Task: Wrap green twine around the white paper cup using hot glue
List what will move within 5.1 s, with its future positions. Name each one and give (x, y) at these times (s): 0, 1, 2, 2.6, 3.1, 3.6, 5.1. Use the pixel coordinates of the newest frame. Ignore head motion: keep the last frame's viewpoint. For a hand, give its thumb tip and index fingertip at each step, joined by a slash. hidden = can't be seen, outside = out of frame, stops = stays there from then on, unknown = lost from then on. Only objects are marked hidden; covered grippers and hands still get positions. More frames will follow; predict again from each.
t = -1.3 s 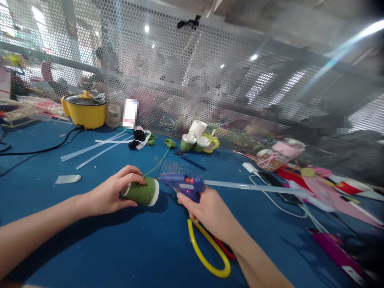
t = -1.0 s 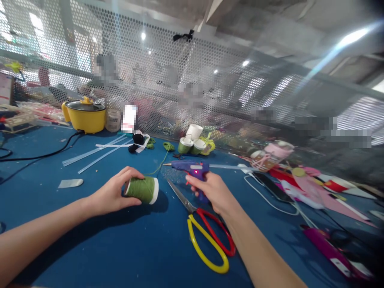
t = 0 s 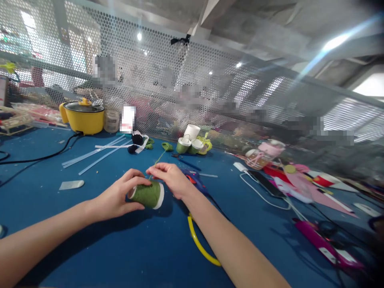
paper cup wrapped in green twine: (148, 195) (150, 202) (152, 199) (152, 199) (151, 197) (142, 180) (151, 214)
green twine: (156, 164) (166, 170) (167, 169) (165, 169) (164, 170) (165, 166) (145, 177)
left hand: (143, 204)/(151, 185) (147, 215)/(153, 189) (147, 213)/(153, 187) (146, 214)/(153, 186) (146, 213)/(152, 185) (144, 190)/(139, 169) (147, 225)/(158, 194)
right hand: (147, 169)/(148, 173) (161, 166)/(164, 175) (154, 175)/(159, 184) (153, 176)/(160, 184) (151, 176)/(159, 184) (163, 169)/(168, 180) (138, 156)/(138, 174)

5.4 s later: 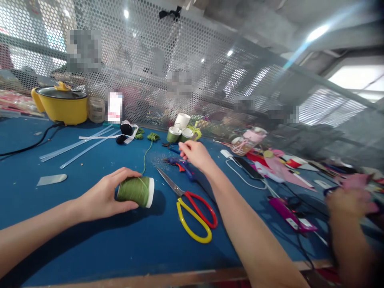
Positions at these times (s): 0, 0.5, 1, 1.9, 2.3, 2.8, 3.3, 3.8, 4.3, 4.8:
paper cup wrapped in green twine: (136, 191) (135, 184) (130, 178) (131, 180) (132, 180) (133, 182) (133, 183) (131, 180) (131, 179) (134, 182)
blue hot glue gun: (182, 166) (180, 159) (177, 174) (175, 182) (176, 181) (176, 177) (176, 177) (176, 181) (176, 181) (177, 178)
left hand: (136, 202)/(142, 178) (133, 194)/(139, 171) (130, 186)/(134, 166) (130, 188)/(134, 167) (130, 189)/(135, 169) (129, 191)/(138, 172) (129, 191)/(138, 172) (132, 189)/(134, 168) (130, 188)/(134, 168) (127, 189)/(137, 172)
right hand: (179, 145)/(178, 153) (185, 168)/(185, 161) (170, 181)/(168, 188) (172, 187)/(169, 190) (172, 187)/(169, 187) (173, 182)/(167, 186) (173, 183)/(166, 186) (172, 186)/(166, 185) (172, 186)/(166, 185) (174, 183)/(167, 186)

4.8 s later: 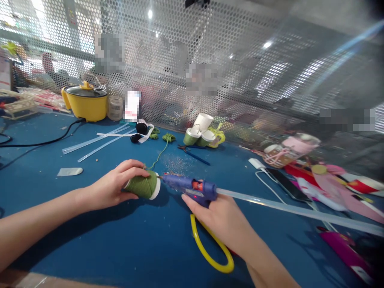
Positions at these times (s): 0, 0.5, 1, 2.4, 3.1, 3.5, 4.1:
paper cup wrapped in green twine: (143, 186) (144, 186) (144, 184) (147, 194) (149, 196) (147, 188) (148, 195)
blue hot glue gun: (193, 188) (193, 183) (203, 164) (207, 173) stops
green twine: (160, 154) (160, 154) (160, 154) (155, 163) (158, 164) (166, 163) (168, 161)
left hand: (137, 192)/(148, 175) (136, 190)/(149, 178) (136, 190)/(149, 177) (136, 199)/(153, 185) (137, 194)/(156, 193) (142, 198)/(151, 171) (145, 209)/(152, 181)
right hand: (189, 194)/(181, 195) (184, 190)/(185, 198) (197, 167)/(199, 178) (155, 165)/(155, 171) (147, 181)/(150, 182) (163, 158)/(167, 163) (166, 160)/(162, 155)

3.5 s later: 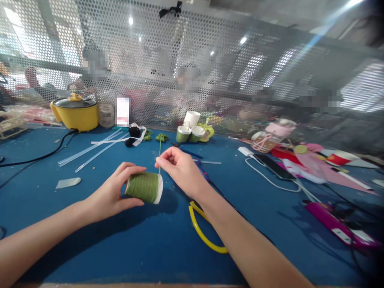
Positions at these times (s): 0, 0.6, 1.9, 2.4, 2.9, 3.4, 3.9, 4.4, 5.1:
paper cup wrapped in green twine: (145, 187) (146, 193) (146, 189) (145, 188) (140, 176) (140, 180) (146, 198) (145, 199) (142, 185)
blue hot glue gun: (198, 166) (198, 166) (198, 166) (198, 166) (198, 166) (198, 166) (198, 166) (198, 166) (191, 158)
green twine: (160, 161) (161, 159) (158, 157) (157, 157) (155, 154) (158, 158) (151, 165) (150, 157) (150, 157)
left hand: (141, 197)/(147, 170) (145, 207)/(148, 180) (144, 204)/(148, 177) (143, 204)/(146, 173) (139, 188)/(138, 164) (141, 188)/(141, 168) (145, 209)/(147, 183) (145, 210)/(151, 183) (141, 194)/(145, 171)
right hand: (156, 157)/(160, 161) (159, 158)/(155, 155) (156, 169)/(152, 165) (153, 170)/(152, 167) (155, 157)/(159, 171) (159, 168)/(160, 175) (151, 145)/(143, 162) (161, 148)/(157, 159) (198, 169)/(197, 162)

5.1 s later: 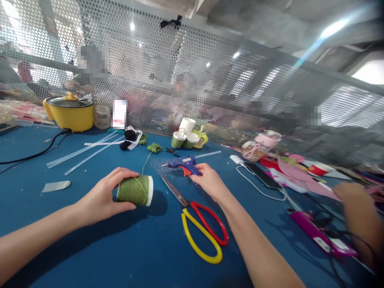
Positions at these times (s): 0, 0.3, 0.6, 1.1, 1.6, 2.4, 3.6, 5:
blue hot glue gun: (185, 164) (185, 169) (185, 185) (180, 191) (180, 190) (184, 189) stops
left hand: (134, 200)/(139, 176) (134, 197)/(137, 173) (133, 194)/(135, 170) (134, 194)/(135, 171) (133, 194)/(135, 171) (128, 192)/(138, 177) (132, 194)/(138, 175) (132, 194)/(138, 174)
right hand: (192, 175)/(191, 168) (181, 180)/(181, 181) (176, 194)/(176, 198) (175, 197)/(177, 200) (177, 196)/(173, 200) (179, 195)/(175, 199) (181, 193)/(176, 198) (180, 195)/(178, 203)

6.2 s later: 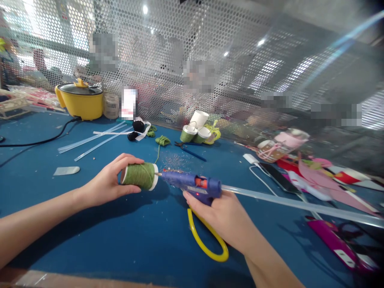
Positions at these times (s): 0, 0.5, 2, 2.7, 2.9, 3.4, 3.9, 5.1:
paper cup wrapped in green twine: (140, 176) (139, 175) (141, 175) (145, 184) (145, 187) (144, 187) (146, 190) (147, 193)
blue hot glue gun: (195, 184) (193, 188) (200, 158) (207, 170) stops
green twine: (158, 154) (158, 154) (158, 154) (152, 158) (157, 160) (157, 160) (168, 167) (162, 163)
left hand: (140, 186)/(144, 164) (142, 184)/(140, 161) (138, 184)/(145, 164) (137, 192)/(151, 179) (136, 195)/(152, 183) (133, 190)/(157, 192) (144, 200)/(149, 171) (141, 207)/(151, 179)
right hand: (187, 193)/(188, 201) (188, 192)/(182, 193) (197, 160)/(198, 171) (155, 153)/(146, 172) (149, 160)/(143, 173) (145, 180)/(150, 182) (168, 156)/(170, 155) (161, 166)/(158, 163)

